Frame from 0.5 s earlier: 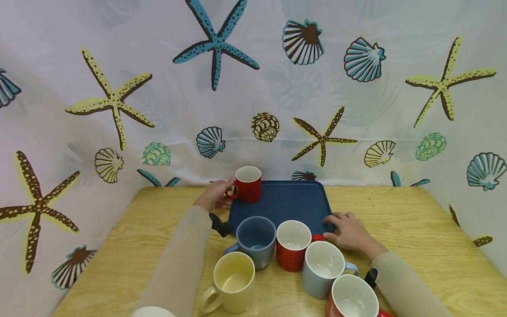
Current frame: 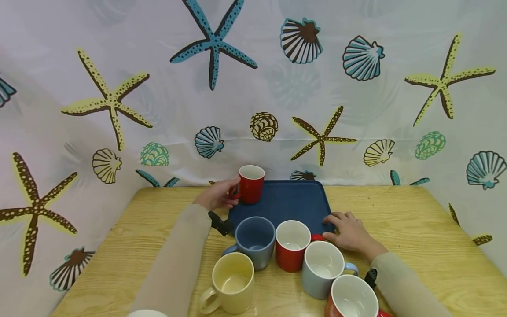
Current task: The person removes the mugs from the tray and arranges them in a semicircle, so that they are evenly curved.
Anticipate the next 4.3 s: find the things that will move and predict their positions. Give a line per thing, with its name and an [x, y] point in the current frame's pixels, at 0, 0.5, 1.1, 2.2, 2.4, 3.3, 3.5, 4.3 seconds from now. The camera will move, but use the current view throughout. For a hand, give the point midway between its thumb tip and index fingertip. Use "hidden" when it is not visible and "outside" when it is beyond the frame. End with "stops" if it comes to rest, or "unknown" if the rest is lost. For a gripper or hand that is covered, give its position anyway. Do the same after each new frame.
red mug with white interior: [251, 184] [250, 186] [247, 188] [236, 198] [234, 199] [219, 213] [216, 218] [199, 237]
left hand: [227, 181] [226, 183] [221, 186] [209, 199] [208, 201] [190, 218] [186, 223] [171, 246]

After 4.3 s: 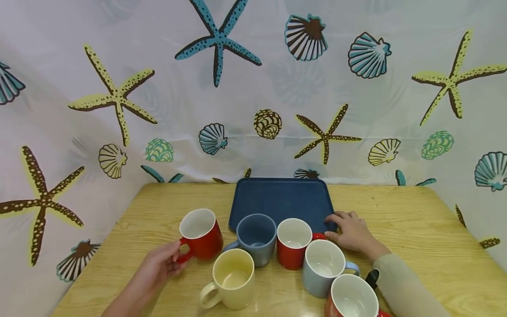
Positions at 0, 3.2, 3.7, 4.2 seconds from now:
red mug with white interior: [201, 233] hidden hidden [214, 308]

